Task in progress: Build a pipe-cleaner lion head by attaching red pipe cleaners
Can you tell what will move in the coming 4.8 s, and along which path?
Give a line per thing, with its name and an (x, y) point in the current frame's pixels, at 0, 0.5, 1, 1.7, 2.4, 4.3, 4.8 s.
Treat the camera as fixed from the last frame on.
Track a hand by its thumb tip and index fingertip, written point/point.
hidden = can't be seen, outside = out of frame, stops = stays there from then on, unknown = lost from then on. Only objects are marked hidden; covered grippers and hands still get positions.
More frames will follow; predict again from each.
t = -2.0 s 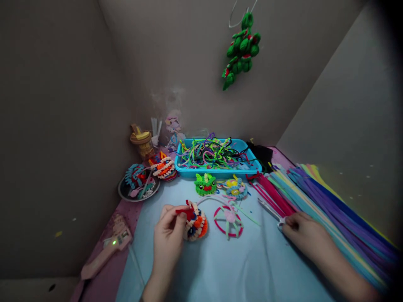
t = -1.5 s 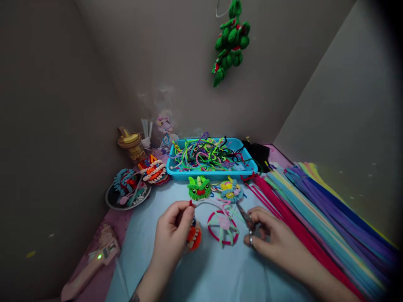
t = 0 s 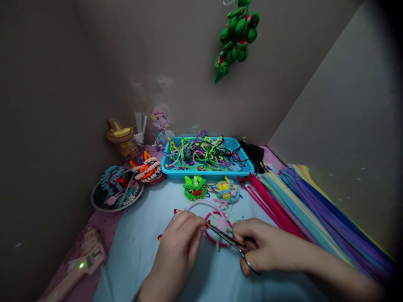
red, orange and white pipe-cleaner lion head with red stems: hidden hidden hidden hidden hidden (187, 242) (178, 247)
metal scissors: (234, 243) (230, 240) (234, 257) (239, 263) (237, 262) hidden (257, 216)
left hand: (200, 226)/(207, 232) (199, 223)/(205, 228) (205, 228)/(210, 233) (201, 230)/(207, 235) (207, 236)/(211, 241) (180, 215)/(181, 211) (165, 210)/(164, 213)
right hand: (239, 279)/(249, 256) (238, 262)/(248, 254) (248, 290)/(226, 250) (254, 296)/(239, 269) (251, 296)/(239, 272) unknown

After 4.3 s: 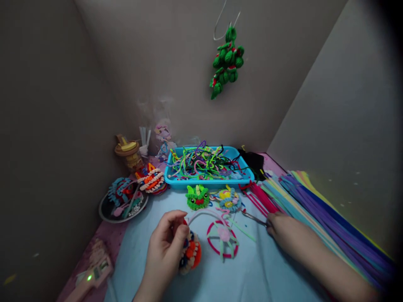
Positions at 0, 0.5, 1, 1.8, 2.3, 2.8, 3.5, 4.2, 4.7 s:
red, orange and white pipe-cleaner lion head with red stems: (190, 250) (182, 254) (183, 249) (181, 249) (181, 251) (182, 251) (184, 249) stops
left hand: (184, 223)/(184, 219) (170, 218)/(169, 221) (153, 219)/(149, 209) (154, 215)/(150, 209) (166, 224)/(162, 210) (169, 222)/(160, 210) (173, 225)/(164, 213) (176, 232)/(167, 214) (177, 233)/(168, 217)

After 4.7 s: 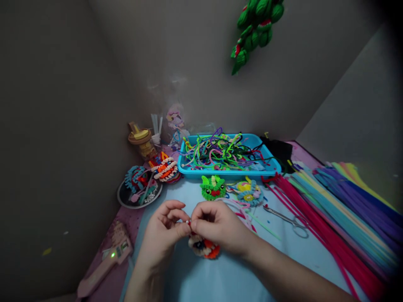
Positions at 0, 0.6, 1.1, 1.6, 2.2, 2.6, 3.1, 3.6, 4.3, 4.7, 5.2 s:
red, orange and white pipe-cleaner lion head with red stems: (204, 245) (203, 245) (203, 244) (200, 244) (197, 244) stops
small pearl bead: (188, 221) (186, 224) (186, 220) (186, 218) (187, 217) (186, 222) (184, 215) (185, 215) (186, 215) (187, 214) (183, 211)
left hand: (193, 226)/(182, 207) (189, 227)/(178, 216) (187, 219)/(178, 209) (184, 215)/(167, 216) (185, 217)/(167, 219) (186, 221)/(168, 228) (181, 215)/(187, 217) (179, 218)/(185, 216) (183, 216)/(187, 218) (184, 215)/(188, 216) (182, 212)/(184, 213)
right hand: (189, 227)/(194, 230) (185, 224)/(191, 228) (184, 220)/(193, 225) (188, 214)/(193, 223) (194, 218)/(193, 228) (193, 220)/(194, 232) (188, 213)/(191, 224) (187, 213)/(189, 222) (188, 212)/(190, 223) (188, 212)/(190, 221) (188, 214)/(188, 225)

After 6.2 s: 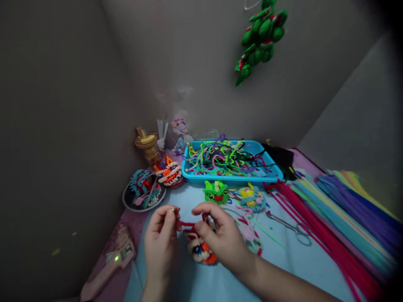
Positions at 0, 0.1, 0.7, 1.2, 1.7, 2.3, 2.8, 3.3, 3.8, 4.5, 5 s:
small pearl bead: (173, 210) (171, 209) (167, 206) (166, 206) (178, 214) (170, 218) (169, 215) (167, 215) (170, 216) (182, 217) (186, 220)
left hand: (171, 210)/(171, 209) (171, 210)/(170, 209) (171, 207)/(168, 207) (171, 209)/(168, 207) (176, 216)/(178, 217) (167, 219)/(172, 218) (169, 219)/(171, 216) (164, 215)/(168, 214) (165, 216)/(170, 217) (179, 217)/(185, 221) (184, 220)/(188, 227)
right hand: (198, 219)/(195, 213) (209, 216)/(205, 202) (260, 216)/(254, 218) (276, 219)/(266, 219) (252, 182)/(253, 155) (204, 235)/(213, 245) (199, 235)/(207, 249) (198, 240)/(200, 249) (200, 227)/(205, 233) (186, 230)/(188, 239) (184, 224)/(194, 229)

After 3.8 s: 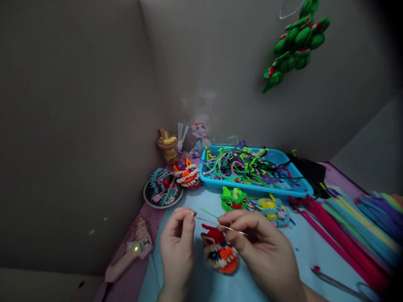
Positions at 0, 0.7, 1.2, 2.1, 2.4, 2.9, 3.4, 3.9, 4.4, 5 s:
long thin metal needle: (221, 226) (212, 228) (211, 228) (209, 228) (213, 237) (212, 237) (212, 236) (205, 218) (234, 237) (238, 252)
small pearl bead: (193, 215) (204, 218) (209, 222) (200, 219) (206, 223) (206, 226) (200, 220) (211, 226) hidden hidden
left hand: (189, 214)/(192, 216) (203, 217)/(206, 223) (207, 221)/(210, 229) (198, 217)/(201, 223) (204, 222)/(206, 231) (205, 225)/(208, 235) (198, 220)/(202, 228) (209, 226)/(214, 235) (228, 248)/(237, 255) (230, 262)/(241, 272)
right hand: (227, 230)/(232, 237) (209, 231)/(211, 240) (211, 224)/(217, 231) (205, 235)/(213, 238) (212, 241)/(220, 243) (213, 244)/(218, 245) (210, 232)/(214, 236) (217, 223)/(215, 224) (229, 220)/(236, 234) (240, 234)/(241, 249)

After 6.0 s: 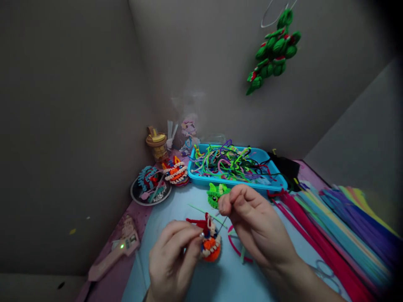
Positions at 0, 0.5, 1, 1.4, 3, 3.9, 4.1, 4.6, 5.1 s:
long thin metal needle: (224, 221) (224, 211) (229, 203) (261, 181) hidden hidden hidden hidden hidden
small pearl bead: hidden hidden hidden hidden hidden hidden hidden (194, 244) (257, 275)
left hand: (194, 238)/(201, 235) (183, 224)/(187, 243) (171, 206)/(170, 204) (139, 196)/(138, 197) unknown
right hand: (236, 193)/(233, 201) (230, 193)/(230, 196) (234, 185)/(233, 186) (270, 165)/(270, 166) (258, 166)/(244, 159) (259, 170)/(244, 162) (259, 171)/(243, 160) (270, 229)/(264, 230) (277, 281)/(261, 275)

